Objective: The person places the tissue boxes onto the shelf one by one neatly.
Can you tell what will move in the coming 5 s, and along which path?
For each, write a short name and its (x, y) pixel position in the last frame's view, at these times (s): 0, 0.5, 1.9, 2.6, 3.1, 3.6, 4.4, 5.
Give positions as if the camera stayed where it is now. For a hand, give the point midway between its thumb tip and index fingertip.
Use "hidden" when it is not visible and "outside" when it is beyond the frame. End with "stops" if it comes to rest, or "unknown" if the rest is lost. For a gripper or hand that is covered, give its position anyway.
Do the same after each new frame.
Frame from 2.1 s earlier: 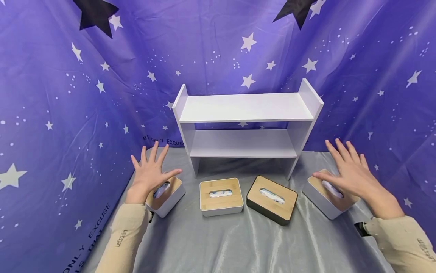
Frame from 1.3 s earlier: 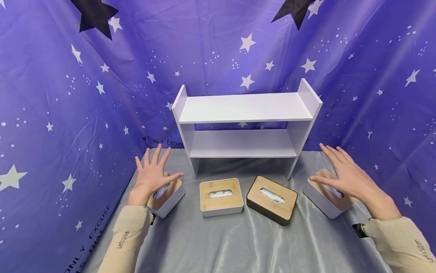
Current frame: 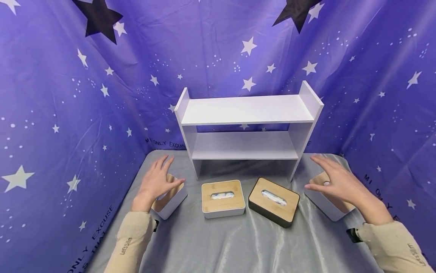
left hand: (180, 169) (182, 171) (189, 179) (200, 184) (208, 188) (212, 190) (212, 193) (211, 197)
right hand: (313, 171) (309, 174) (295, 187) (284, 189) (270, 190) (264, 190) (254, 192) (247, 197)

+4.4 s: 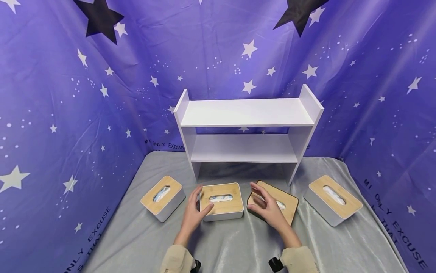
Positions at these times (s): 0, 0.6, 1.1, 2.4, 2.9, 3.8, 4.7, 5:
white tissue box with wooden lid: (221, 201) (221, 201) (221, 200) (220, 202) (220, 199) (222, 190) (223, 172) (224, 166)
left hand: (210, 196) (210, 199) (210, 202) (208, 206) (206, 203) (207, 194) (207, 175) (209, 169)
right hand: (253, 195) (246, 200) (243, 203) (241, 211) (242, 208) (247, 198) (251, 181) (252, 174)

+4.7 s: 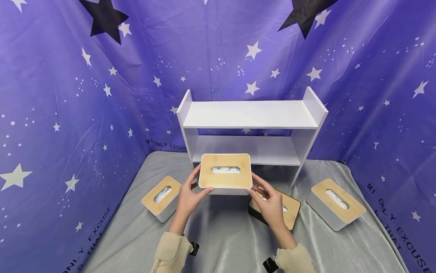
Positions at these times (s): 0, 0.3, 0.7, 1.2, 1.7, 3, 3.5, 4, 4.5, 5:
white tissue box with wooden lid: (225, 174) (226, 167) (227, 165) (227, 160) (225, 157) (222, 145) stops
left hand: (209, 176) (211, 170) (212, 167) (212, 163) (210, 161) (207, 153) (207, 155) (208, 166) (222, 175) (244, 186)
right hand: (254, 183) (254, 176) (254, 172) (253, 167) (251, 164) (241, 158) (240, 160) (251, 167) (262, 173) (274, 180)

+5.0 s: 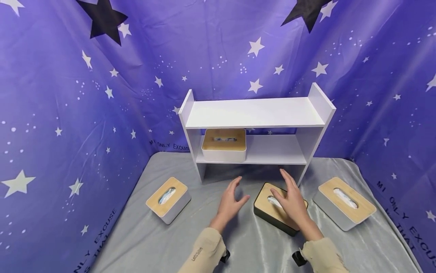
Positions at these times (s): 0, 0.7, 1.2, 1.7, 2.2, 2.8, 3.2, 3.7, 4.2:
dark green tissue box with wooden lid: (280, 208) (280, 208) (280, 209) (280, 210) (281, 210) (279, 208) (278, 203) (277, 194) (277, 185)
left hand: (248, 186) (262, 193) (266, 198) (267, 203) (266, 206) (264, 206) (263, 202) (260, 193) (258, 185)
right hand: (280, 180) (293, 192) (300, 201) (306, 213) (305, 219) (304, 218) (304, 213) (303, 203) (305, 195)

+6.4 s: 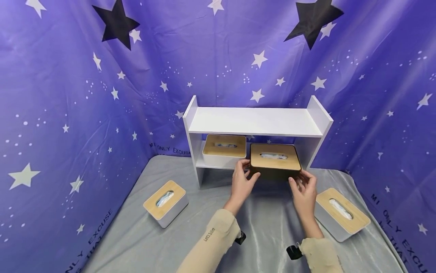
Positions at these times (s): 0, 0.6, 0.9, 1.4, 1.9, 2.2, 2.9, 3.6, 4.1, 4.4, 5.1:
left hand: (257, 166) (259, 165) (260, 165) (262, 165) (262, 173) (263, 177) (266, 192) (258, 201) (243, 201) (233, 198) (199, 186)
right hand: (301, 175) (298, 171) (296, 170) (296, 170) (295, 175) (291, 179) (272, 191) (259, 203) (255, 208) (254, 209) (255, 212)

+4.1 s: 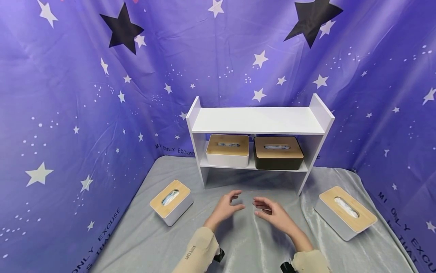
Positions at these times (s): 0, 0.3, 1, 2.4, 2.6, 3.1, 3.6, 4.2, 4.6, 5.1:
light gray tissue box with wooden lid: (172, 202) (172, 202) (172, 202) (172, 202) (172, 202) (172, 202) (181, 203) (185, 204) (193, 205) (202, 207)
left hand: (247, 199) (236, 197) (203, 185) (156, 200) (153, 203) (156, 206) (164, 200) (169, 197) (178, 196) (188, 197)
right hand: (258, 206) (258, 208) (258, 211) (263, 212) (262, 213) (259, 214) (251, 215) (235, 219) (227, 220) (223, 221)

